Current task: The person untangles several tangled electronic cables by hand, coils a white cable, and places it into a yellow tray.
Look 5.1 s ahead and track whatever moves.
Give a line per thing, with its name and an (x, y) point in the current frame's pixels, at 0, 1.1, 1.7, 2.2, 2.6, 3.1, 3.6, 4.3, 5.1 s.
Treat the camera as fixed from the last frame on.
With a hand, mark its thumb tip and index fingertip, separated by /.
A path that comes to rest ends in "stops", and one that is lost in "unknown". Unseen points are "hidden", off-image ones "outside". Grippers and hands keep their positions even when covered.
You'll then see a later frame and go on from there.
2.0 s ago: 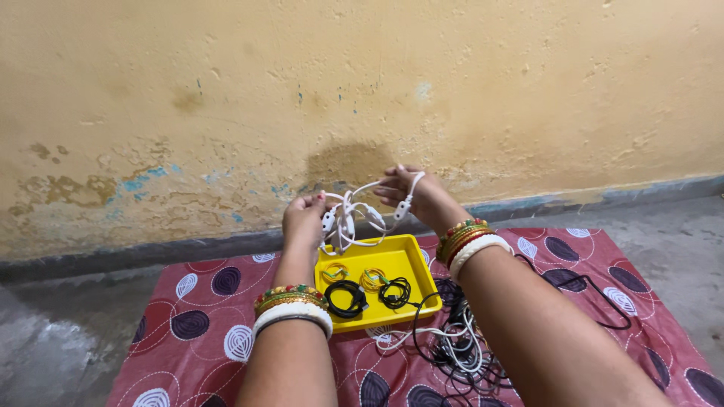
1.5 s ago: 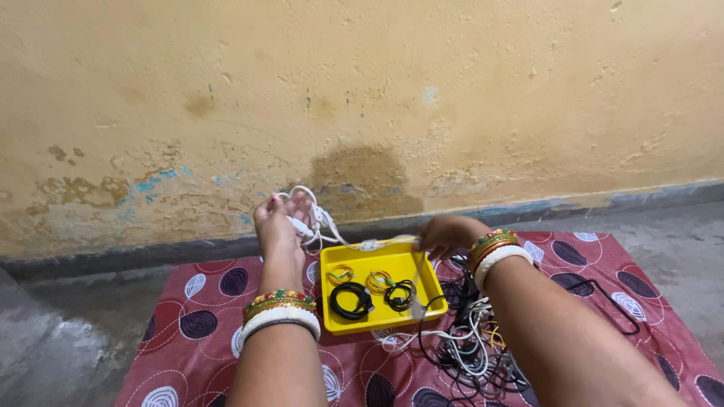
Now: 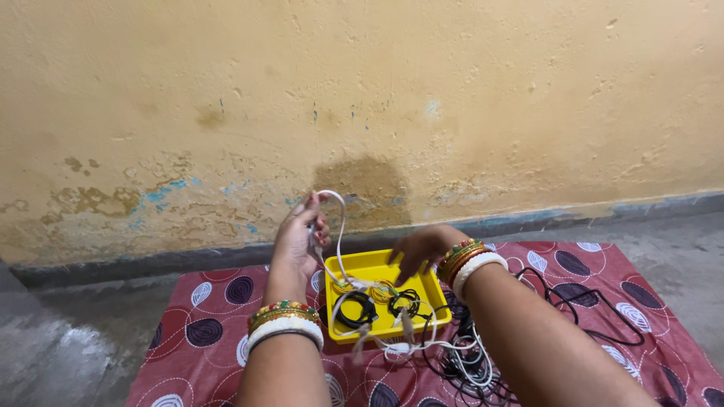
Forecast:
white cable with plugs and inline sockets: (344, 278) (367, 245) (370, 291) (358, 244) (340, 261) (350, 258) (348, 247) (340, 235) (331, 249)
left hand: (313, 197)/(326, 198) (343, 210)/(349, 218) (340, 206)/(351, 215) (324, 194)/(338, 197) (345, 211)/(353, 213) (331, 220)/(331, 221) (351, 217)/(359, 221) (330, 165)/(351, 171) (336, 193)/(348, 208)
right hand: (398, 284)/(391, 271) (428, 191)/(422, 201) (360, 199)/(357, 202) (390, 221)/(386, 228) (369, 300)/(351, 283) (372, 264)/(357, 253) (362, 214)/(367, 219) (362, 226)/(365, 239) (349, 278)/(360, 267)

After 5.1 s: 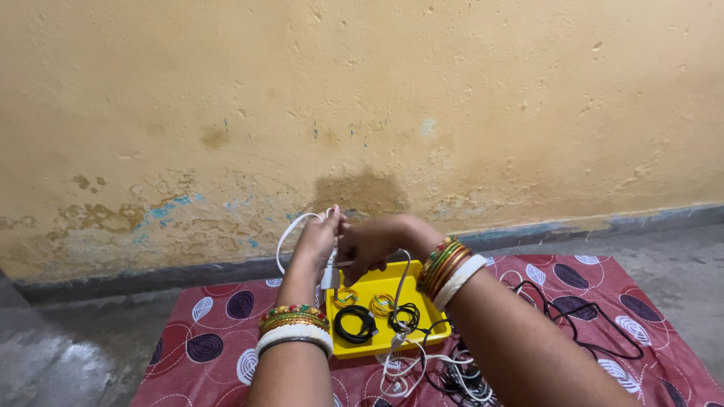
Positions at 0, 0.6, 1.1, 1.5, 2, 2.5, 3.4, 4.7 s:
white cable with plugs and inline sockets: (331, 260) (344, 243) (346, 232) (370, 251) (370, 249) (372, 240) (376, 239) (370, 249)
left hand: (336, 206)/(348, 220) (316, 212)/(327, 226) (328, 190)/(352, 226) (370, 198)/(366, 227) (372, 194)/(362, 226) (366, 182)/(359, 219) (360, 183)/(362, 221) (378, 203)/(366, 229)
right hand: (349, 288)/(360, 277) (372, 239)/(368, 234) (355, 214)/(353, 213) (385, 230)/(349, 225) (386, 228)/(361, 226) (399, 212)/(360, 216) (397, 186)/(368, 222) (373, 209)/(364, 229)

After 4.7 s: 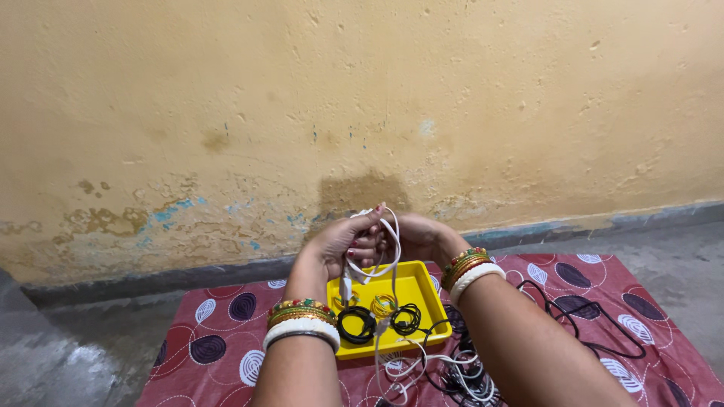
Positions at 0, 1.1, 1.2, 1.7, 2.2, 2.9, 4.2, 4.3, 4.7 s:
white cable with plugs and inline sockets: (371, 251) (359, 246) (356, 245) (355, 239) (328, 228) (341, 244) (353, 233) (351, 232) (354, 260)
left hand: (379, 206)/(367, 231) (333, 200)/(367, 235) (332, 201)/(363, 231) (332, 187)/(342, 209) (289, 185)/(304, 198) (348, 207)/(359, 226) (346, 208)/(349, 221) (347, 212)/(350, 224) (368, 222)/(365, 236)
right hand: (374, 211)/(366, 232) (364, 231)/(363, 233) (364, 228)/(358, 226) (364, 215)/(350, 226) (387, 277)/(388, 285) (355, 263)/(344, 257) (357, 222)/(360, 231) (356, 218)/(359, 231) (353, 238)/(358, 249)

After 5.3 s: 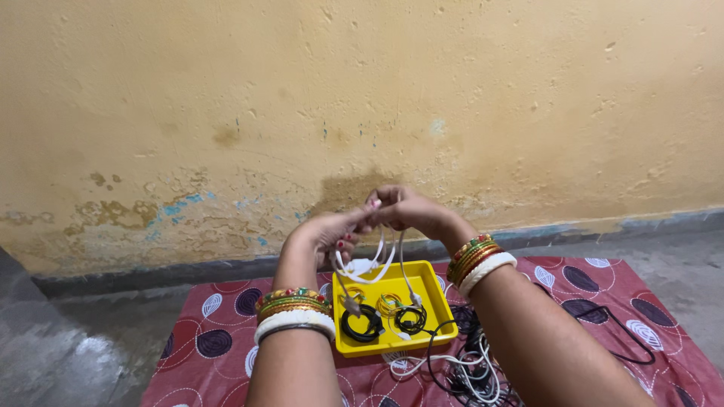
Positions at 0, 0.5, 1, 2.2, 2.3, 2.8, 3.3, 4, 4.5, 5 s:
white cable with plugs and inline sockets: (363, 258) (343, 218) (344, 213) (359, 229) (351, 224) (351, 225) (359, 233) (348, 211) (333, 219) (343, 224)
left hand: (374, 203)/(365, 231) (316, 176)/(328, 189) (356, 198)/(360, 208) (348, 192)/(361, 204) (337, 186)/(341, 197) (343, 212)/(354, 215) (360, 210)/(365, 218) (314, 178)/(331, 194) (305, 186)/(325, 192) (345, 206)/(351, 224)
right hand: (369, 221)/(370, 216) (378, 254)/(379, 267) (359, 252)/(358, 247) (378, 191)/(356, 212) (374, 194)/(350, 218) (362, 212)/(358, 222) (361, 221)/(358, 227) (368, 206)/(363, 210) (366, 265)/(376, 275) (356, 244)/(349, 238)

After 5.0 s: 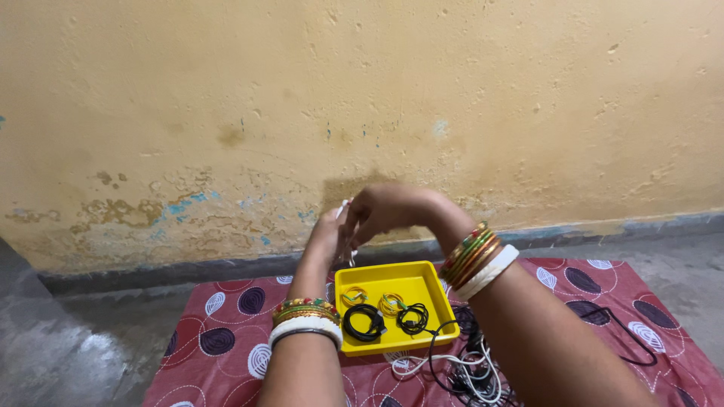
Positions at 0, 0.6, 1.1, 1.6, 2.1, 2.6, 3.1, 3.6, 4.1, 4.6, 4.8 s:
white cable with plugs and inline sockets: (346, 224) (369, 245) (366, 233) (362, 238) (361, 250) (359, 245) (357, 242) (366, 244) (363, 238) stops
left hand: (349, 206)/(355, 224) (366, 200)/(371, 222) (348, 187)/(353, 208) (344, 195)/(349, 217) (363, 216)/(360, 232) (367, 216)/(359, 235) (362, 214)/(353, 233) (372, 221)/(365, 231) (358, 209)/(353, 225) (355, 207)/(351, 215) (349, 204)/(348, 218)
right hand: (359, 244)/(353, 238) (378, 201)/(377, 196) (364, 216)/(356, 216) (366, 226)/(355, 228) (365, 236)/(365, 237) (367, 240)/(366, 231) (364, 239)/(368, 238) (368, 239)/(369, 241) (379, 215)/(366, 229) (383, 211)/(379, 204) (381, 217)/(377, 209)

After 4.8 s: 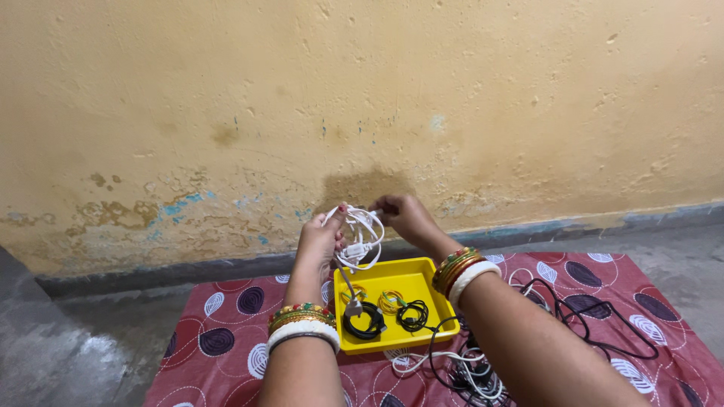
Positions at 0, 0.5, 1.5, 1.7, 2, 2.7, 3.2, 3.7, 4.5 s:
white cable with plugs and inline sockets: (356, 237) (361, 238) (355, 241) (364, 244) (368, 237) (384, 240) (371, 244) (366, 244) (378, 237)
left hand: (343, 206)/(343, 220) (351, 206)/(355, 221) (335, 208)/(346, 216) (354, 211)/(352, 227) (361, 206)/(358, 223) (374, 207)/(385, 214) (360, 217)/(357, 233) (353, 215)/(350, 226) (345, 197)/(358, 212)
right hand: (376, 218)/(372, 210) (369, 252)/(357, 237) (380, 231)/(368, 231) (378, 240)/(373, 240) (381, 231)/(381, 232) (390, 220)/(378, 227) (391, 207)/(395, 213) (386, 213)/(390, 222) (381, 237)/(360, 236)

